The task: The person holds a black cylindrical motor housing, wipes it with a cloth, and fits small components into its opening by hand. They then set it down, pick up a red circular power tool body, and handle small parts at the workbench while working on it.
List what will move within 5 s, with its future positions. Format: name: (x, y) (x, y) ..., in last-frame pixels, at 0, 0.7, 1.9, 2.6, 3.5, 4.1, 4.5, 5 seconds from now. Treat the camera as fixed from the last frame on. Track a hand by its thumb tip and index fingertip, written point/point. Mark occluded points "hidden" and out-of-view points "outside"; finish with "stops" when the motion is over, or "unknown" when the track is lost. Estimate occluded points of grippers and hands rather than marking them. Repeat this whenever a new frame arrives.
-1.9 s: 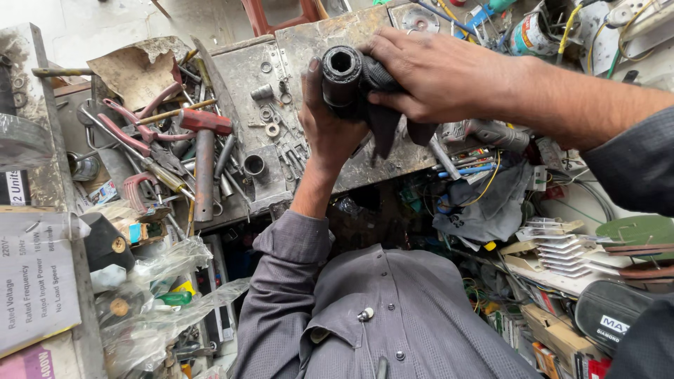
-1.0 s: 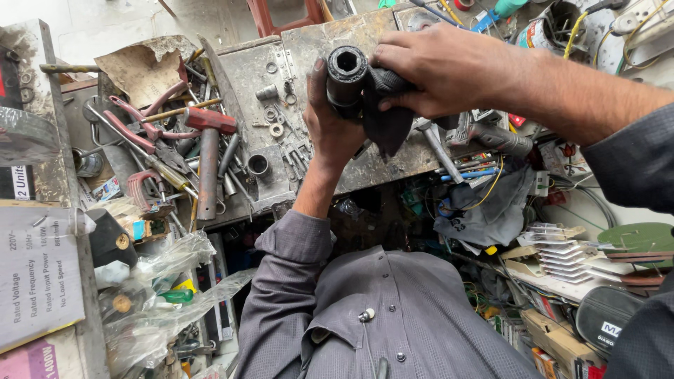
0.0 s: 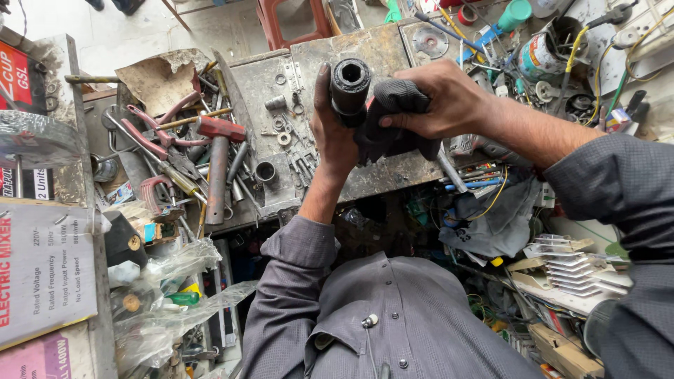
black cylindrical tool housing: (350, 88) (353, 81) (375, 87) (374, 98) (379, 91) (378, 94) (382, 85) (377, 81)
dark grey cloth: (396, 116) (432, 126) (459, 151) stops
slim black socket driver: hidden (386, 98) (405, 106) (403, 112) (416, 104) (417, 106) (428, 101) (424, 90)
left hand: (371, 102)/(320, 71) (403, 109)/(331, 61) (418, 118)/(350, 70) (412, 129)/(349, 83) (420, 121)/(355, 69) (424, 134)/(354, 76) (428, 126)/(359, 64) (407, 98)/(349, 56)
right hand: (385, 126)/(380, 106) (424, 129)/(431, 83) (411, 123)/(417, 77) (394, 108)/(433, 103) (408, 125)/(412, 80) (405, 127)/(427, 88) (419, 113)/(413, 86) (403, 89)/(426, 62)

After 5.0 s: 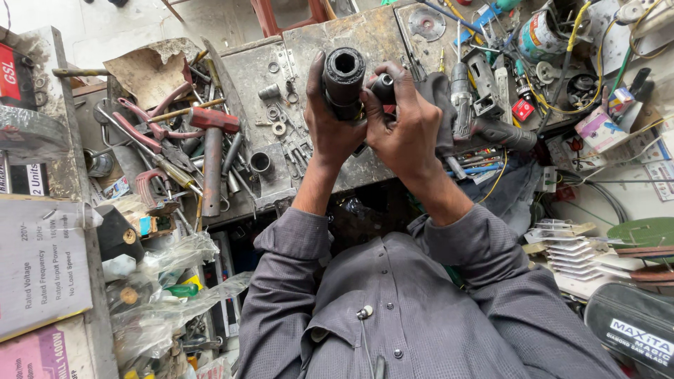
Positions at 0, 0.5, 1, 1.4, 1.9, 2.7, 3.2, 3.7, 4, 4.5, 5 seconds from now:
slim black socket driver: (382, 88) (382, 89) (388, 84) (396, 78) (386, 83) (387, 85) (385, 92) (399, 83) (388, 94) stops
left hand: (375, 94)/(315, 56) (396, 118)/(323, 56) (389, 105)/(319, 55) (393, 114)/(320, 57) (389, 112)/(319, 58) (387, 106)/(322, 56) (390, 114)/(319, 59) stops
right hand: (363, 88)/(382, 62) (378, 100)/(374, 74) (368, 92)/(379, 59) (373, 84)/(396, 62) (372, 99)/(381, 66) (369, 96)/(388, 70) (382, 103)/(372, 73) (375, 78)/(406, 66) (388, 106)/(381, 72) (375, 99)/(387, 68) (376, 103)/(380, 63)

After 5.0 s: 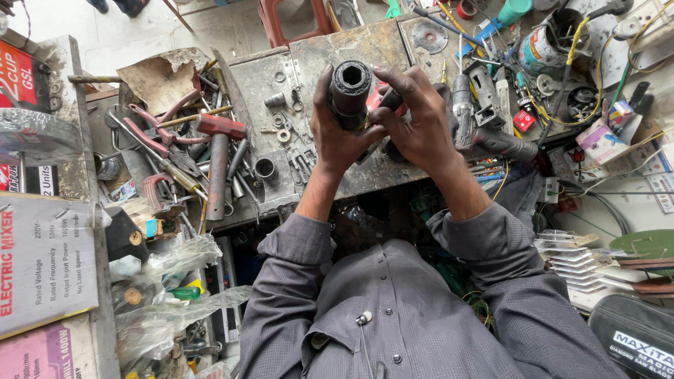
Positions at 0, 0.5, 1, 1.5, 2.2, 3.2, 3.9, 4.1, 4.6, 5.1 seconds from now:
black cylindrical tool housing: (350, 91) (347, 90) (349, 89) (351, 92) (351, 94) (351, 94) (357, 100) stops
left hand: (390, 123)/(326, 72) (385, 119)/(324, 73) (392, 126)/(325, 72) (392, 126)/(326, 74) (392, 126)/(327, 75) (387, 122)/(327, 77) (396, 128)/(336, 80) stops
right hand: (374, 110)/(378, 71) (372, 104)/(378, 83) (383, 111)/(376, 84) (375, 89)/(402, 72) (373, 103)/(386, 76) (372, 108)/(388, 91) (384, 121)/(390, 95) (381, 98)/(411, 83) (382, 113)/(396, 93) (385, 109)/(397, 88)

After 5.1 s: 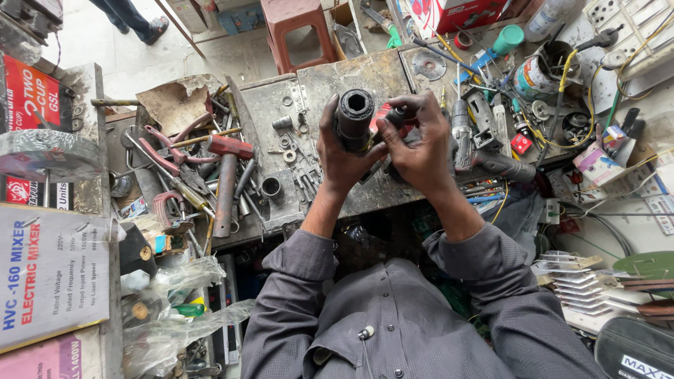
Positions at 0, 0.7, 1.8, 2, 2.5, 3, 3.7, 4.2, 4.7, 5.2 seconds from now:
black cylindrical tool housing: (354, 117) (353, 116) (356, 120) (353, 116) (355, 118) (356, 117) (355, 118) (357, 117) (360, 110) (362, 106)
left hand: (391, 144)/(333, 100) (386, 140)/(331, 99) (389, 141)/(331, 100) (391, 144)/(332, 101) (392, 148)/(332, 102) (396, 149)/(335, 100) (382, 133)/(332, 100) (398, 151)/(336, 101) (402, 138)/(343, 93) (403, 130)/(348, 92)
right hand: (380, 122)/(391, 101) (376, 128)/(388, 109) (376, 120)/(396, 100) (388, 130)/(384, 105) (377, 138)/(383, 112) (391, 130)/(396, 109) (377, 129)/(383, 110) (407, 143)/(385, 126) (401, 128)/(387, 107) (405, 125)/(392, 102)

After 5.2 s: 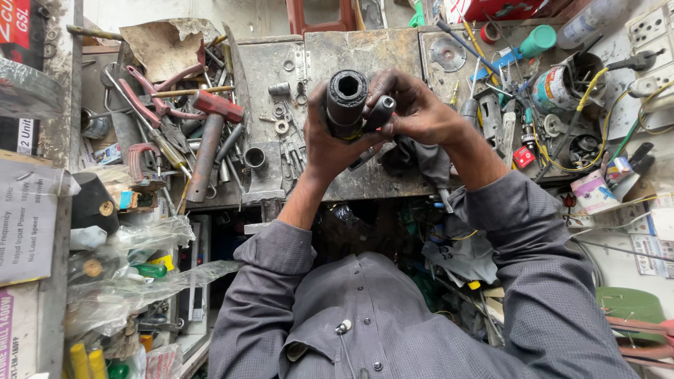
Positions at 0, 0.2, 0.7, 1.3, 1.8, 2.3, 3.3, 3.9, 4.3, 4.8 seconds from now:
black cylindrical tool housing: (345, 101) (349, 100) (347, 101) (337, 107) (350, 95) (336, 89) (324, 97) (329, 90) (329, 90) (332, 97)
slim black socket driver: (380, 113) (383, 115) (384, 107) (370, 131) (397, 110) (389, 117) (372, 131) (367, 125) (368, 118) (366, 118)
left hand: (385, 134)/(332, 83) (388, 134)/(338, 85) (374, 126)/(339, 89) (366, 151)/(323, 97) (375, 134)/(343, 87) (365, 114)/(349, 88) (350, 115)/(332, 90) (356, 108)/(336, 83) (355, 108)/(338, 81) (359, 116)/(338, 88)
right hand: (385, 132)/(377, 103) (387, 131)/(382, 104) (364, 114)/(388, 106) (360, 136)/(375, 119) (400, 125)/(390, 135) (416, 79)/(399, 117) (362, 139)/(359, 119) (379, 123)/(367, 102) (359, 124)/(367, 104) (367, 126)/(368, 97)

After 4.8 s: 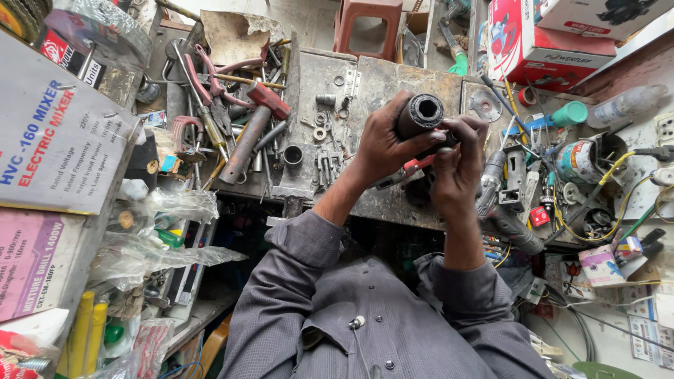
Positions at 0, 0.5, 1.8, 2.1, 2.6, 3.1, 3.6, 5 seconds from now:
black cylindrical tool housing: (419, 117) (416, 120) (405, 120) stops
slim black socket driver: (442, 140) (447, 143) (431, 152) (429, 148) (433, 144) (434, 144) (432, 144) (430, 149)
left hand: (440, 137)/(424, 111) (437, 140)/(422, 116) (427, 137)/(412, 118) (428, 137)/(412, 119) (431, 138)/(419, 114) (432, 139)/(418, 118) stops
right hand: (442, 147)/(447, 124) (430, 141)/(451, 123) (437, 158)/(434, 137) (420, 156)/(431, 138) (439, 150)/(439, 127) (439, 150)/(440, 130) (431, 152)/(435, 125) (430, 152)/(435, 131)

